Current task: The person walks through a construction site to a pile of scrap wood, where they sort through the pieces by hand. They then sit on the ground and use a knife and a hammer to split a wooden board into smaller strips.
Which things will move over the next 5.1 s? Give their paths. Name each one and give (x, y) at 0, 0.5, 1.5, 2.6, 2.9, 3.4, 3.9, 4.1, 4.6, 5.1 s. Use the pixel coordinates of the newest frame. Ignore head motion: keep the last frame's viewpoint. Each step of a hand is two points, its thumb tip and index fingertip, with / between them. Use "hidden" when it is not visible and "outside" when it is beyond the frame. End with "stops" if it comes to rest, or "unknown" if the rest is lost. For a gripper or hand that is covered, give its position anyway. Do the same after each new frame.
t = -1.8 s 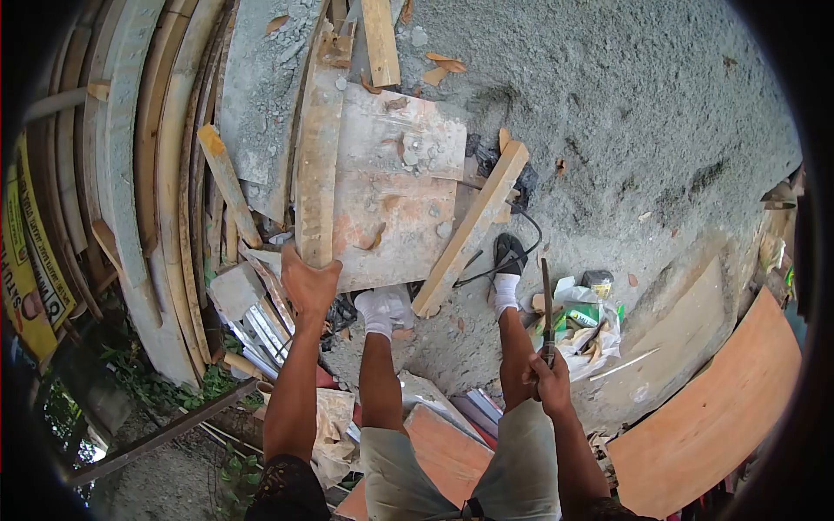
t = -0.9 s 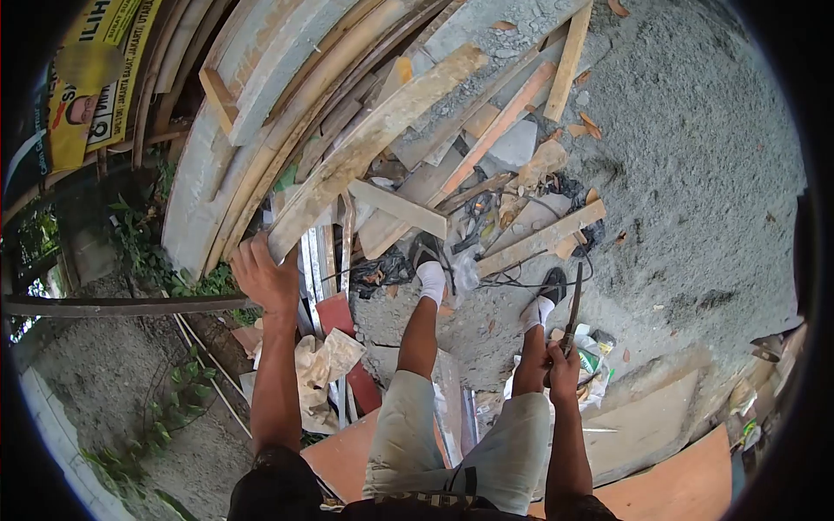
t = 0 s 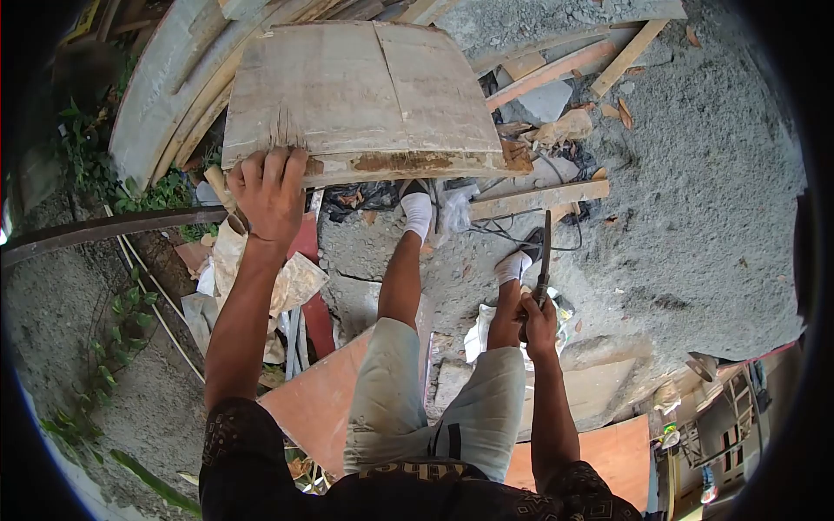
long knife: (543, 263) (540, 263) (555, 298) (575, 302) (561, 302) (550, 300) stops
plywood panel with batten: (358, 104) (366, 91) (263, 44) stops
flat yellow plank: (628, 56) (628, 56) (628, 56) (573, 98) (476, 10) outside stops
wide cement-coated board: (554, 20) (554, 20) (554, 20) (554, 20) (554, 20) (552, 2) outside outside outside (537, 8)
left hand: (293, 166)/(302, 146) (304, 154)/(310, 127) (519, 143)/(515, 126) (514, 180)/(507, 157) (434, 81)/(420, 56) (513, 77)/(515, 62) outside outside outside (527, 195)/(527, 171)
right hand: (527, 292)/(526, 298) (524, 298)/(524, 302) (536, 317)/(535, 321) (557, 326)/(556, 330) (545, 326)/(545, 331) (534, 323)/(533, 328) (532, 323)/(532, 326) (533, 324)/(533, 327) (527, 319)/(525, 324) (531, 326)/(528, 332)

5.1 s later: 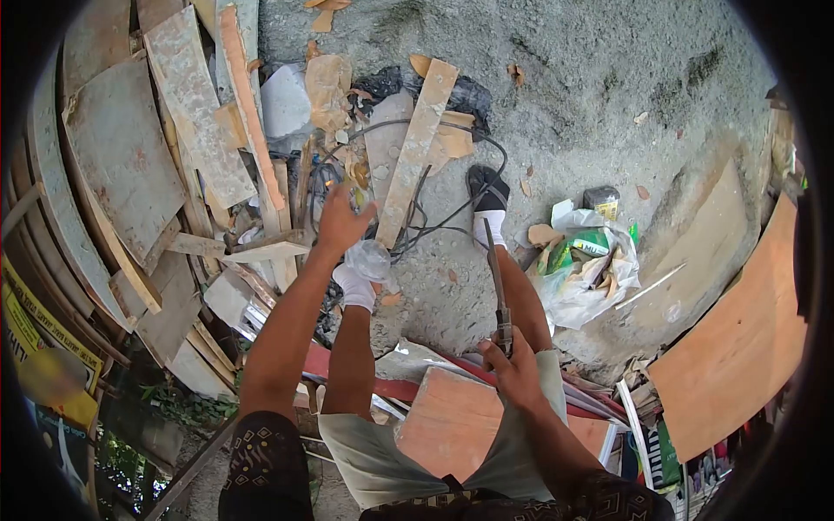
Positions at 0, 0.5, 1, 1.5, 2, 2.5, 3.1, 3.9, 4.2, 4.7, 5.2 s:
long knife: (498, 287) (511, 281) (498, 272) (436, 198) (362, 276) (350, 266) (407, 287) (555, 244) (512, 243) (508, 240) (496, 229)
thick wooden beam: (416, 154) (388, 157) (341, 191) (370, 264) (294, 254) (208, 198) (207, 224) stops
narrow grey board: hidden hidden hidden hidden hidden hidden (223, 12) (223, 12) outside (149, 98) (164, 226)
thin orange wood strip: (250, 107) (250, 107) (250, 107) (250, 107) (250, 107) (250, 107) (250, 107) (253, 62) (239, 50) (196, 161) (180, 261)
left hand: (369, 199)/(346, 178) (388, 187)/(388, 178) (301, 188)/(343, 196) (317, 285)/(351, 285) (254, 330)/(237, 305) (189, 333)/(166, 315) (265, 360)/(258, 353) (284, 98)/(229, 95) (273, 51)/(211, 49) (193, 127)/(153, 106) (200, 276)/(154, 258)
right hand: (487, 340)/(496, 344) (507, 335)/(514, 337) (497, 335)/(509, 319) (431, 292)/(443, 267) (392, 341)/(394, 313) (382, 331)/(391, 306) (422, 354)/(443, 330) (508, 330)/(530, 316) (467, 328)/(497, 298) (466, 317)/(499, 290) (465, 307)/(494, 286)

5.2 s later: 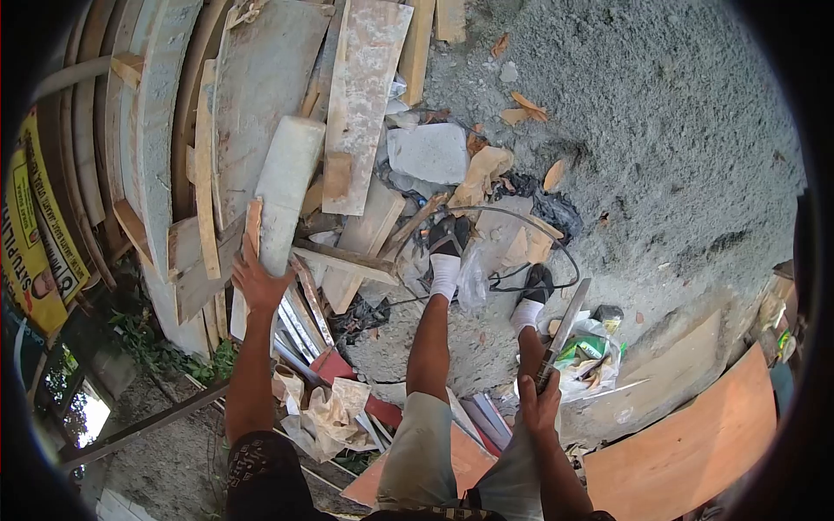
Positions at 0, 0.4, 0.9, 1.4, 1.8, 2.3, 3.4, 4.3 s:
long knife: (563, 332) (552, 325) (530, 323) (536, 328) (529, 325) (532, 326) (528, 310) (536, 260)
flat yellow plank: (205, 169) (205, 169) (205, 169) (205, 169) (205, 169) (206, 172) (210, 186) (210, 186)
narrow grey board: (280, 208) (300, 247) stops
thin orange wood strip: (253, 234) (288, 257) (328, 282) stops
white-stained board: (362, 104) (368, 74) (369, 87) (366, 88) (240, 157) (315, 152) stops
long wooden beam: (417, 49) (417, 49) (417, 49) (417, 49) (417, 49) hidden (408, 20) (443, 143)
left hand: (289, 268)/(245, 231) (376, 139)/(329, 105) (336, 163)/(313, 143) (354, 161)/(336, 163) (260, 225)/(255, 222) (223, 251)/(223, 253) (429, 63)/(402, 49) (436, 214)/(463, 214)
right hand: (528, 376)/(545, 366) (517, 369)/(537, 361) (499, 365)/(515, 361) (506, 363)/(518, 362) (502, 363)/(516, 360) (507, 360)/(518, 359) (497, 347)/(507, 351) (480, 320)/(498, 292)

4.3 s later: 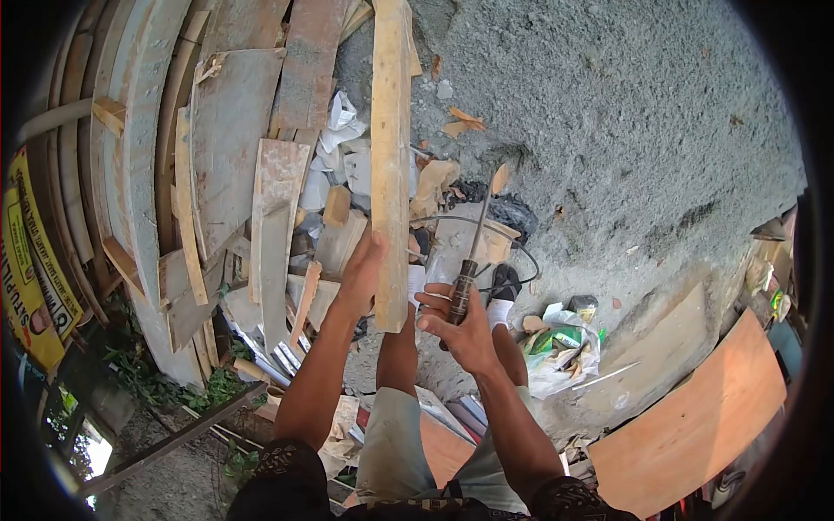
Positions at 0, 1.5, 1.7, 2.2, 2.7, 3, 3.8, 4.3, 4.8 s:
long knife: (472, 257) (460, 300) (347, 277) (217, 243) (475, 259) (500, 289) (496, 286) (503, 284) (507, 287)
long wooden beam: (391, 163) (425, 247) (353, 274) (249, 265) (249, 265) (249, 265) hidden hidden hidden
short yellow wood piece: (413, 55) (277, 319) (289, 388) (269, 386) (234, 332) (222, 308) hidden hidden hidden
left hand: (373, 227)/(403, 225) (296, 358)/(302, 345) (323, 414)/(326, 406) (306, 413)/(297, 405) (239, 371)/(218, 357) (261, 312)/(252, 300) (374, 15)/(374, 3) (379, 5)/(369, 3) (367, 13)/(370, 1)
right hand: (424, 315)/(443, 289) (448, 383)/(460, 349) (398, 358)/(382, 320) (278, 289)/(239, 272) (495, 322)/(486, 294) (491, 348)/(498, 326) (463, 335)/(481, 327) (472, 328)/(491, 321) (476, 335)/(495, 323)

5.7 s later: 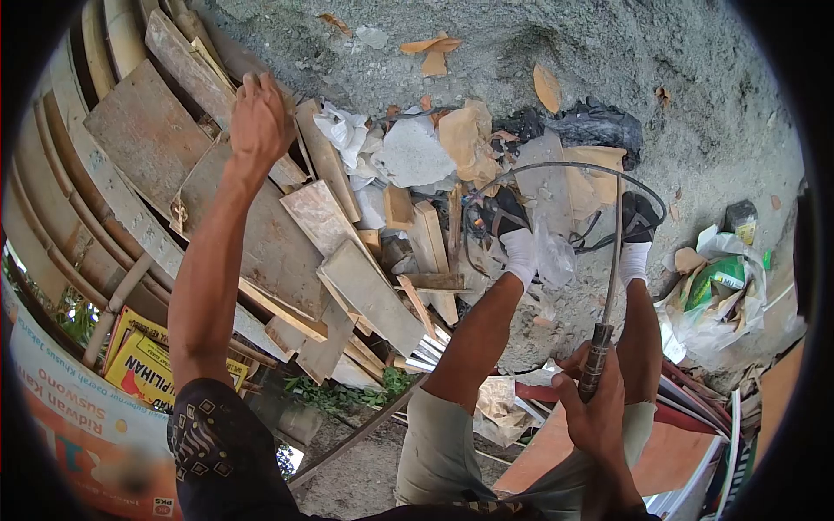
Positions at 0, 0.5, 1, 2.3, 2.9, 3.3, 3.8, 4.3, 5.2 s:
long knife: (610, 287) (619, 300) (597, 303) (672, 335) (597, 336) (527, 327) (424, 270) (493, 281) (528, 284)
reddish-brown board: (215, 94) (196, 107) (173, 125) hidden hidden hidden hidden hidden hidden
yellow plank with nails: (235, 85) (260, 142) (274, 197) (267, 226) (327, 252) (314, 263) (324, 239) (321, 273) (215, 325)
small grey plywood sheet: hidden hidden hidden (284, 223) (284, 223) (284, 223) (284, 223) (284, 223) (319, 194)
left hand: (279, 105)/(265, 77) (265, 150)/(262, 129) (266, 278)/(269, 255) (229, 295)/(247, 280) (314, 342)/(326, 307) (297, 355)/(300, 316) (273, 320)/(296, 291) (322, 406)/(286, 363) (382, 230)/(375, 207)
right hand: (557, 375)/(585, 357) (572, 382)/(593, 369) (569, 375)/(589, 367) (634, 400)/(648, 385) (577, 408)/(597, 395) (523, 408)/(552, 388) (442, 341)/(466, 323) (503, 365)/(533, 347) (524, 354)/(549, 335)

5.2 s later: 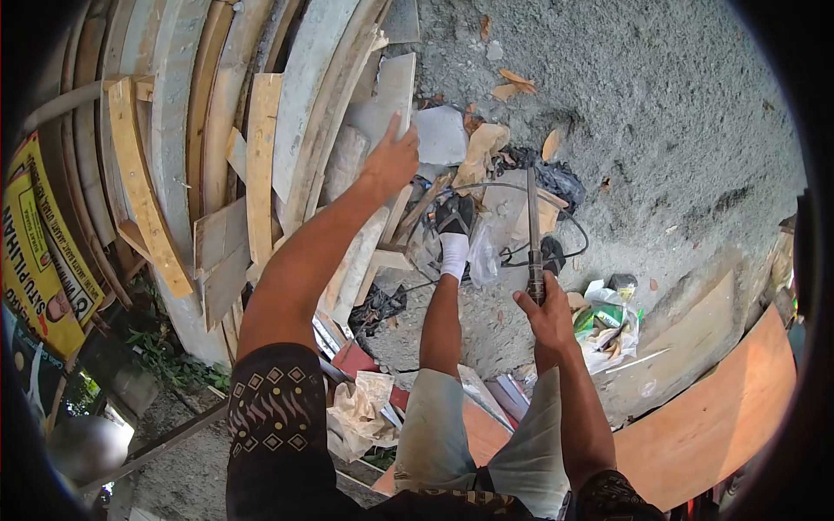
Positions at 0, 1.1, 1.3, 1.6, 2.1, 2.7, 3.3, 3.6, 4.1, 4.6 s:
long knife: (533, 238) (540, 233) (542, 244) (561, 243) (564, 238) (566, 240) (573, 242) (579, 247) (550, 233) (616, 294)
small grey plywood sheet: (388, 111) (386, 88) (385, 71) stops
short pale wood block: hidden hidden (398, 98) (351, 95) (339, 94) (363, 102) (370, 105) (425, 135) (535, 255) (581, 290)
left hand: (414, 169)/(422, 149) (397, 101)/(413, 67) (419, 156)/(436, 133) (368, 133)/(349, 128) (338, 130)/(326, 127) (371, 135)/(357, 128) (392, 137)/(354, 126) (437, 155)/(420, 153) (514, 297)/(501, 274) (495, 354)/(525, 319)
right hand: (519, 290)/(534, 281) (532, 286)/(546, 278) (531, 294)/(544, 288) (544, 284)/(559, 283) (549, 278)/(564, 273) (549, 284)/(562, 280) (555, 285)/(567, 284) (565, 294)/(578, 289) (557, 299)/(569, 289) (584, 311)/(581, 302)

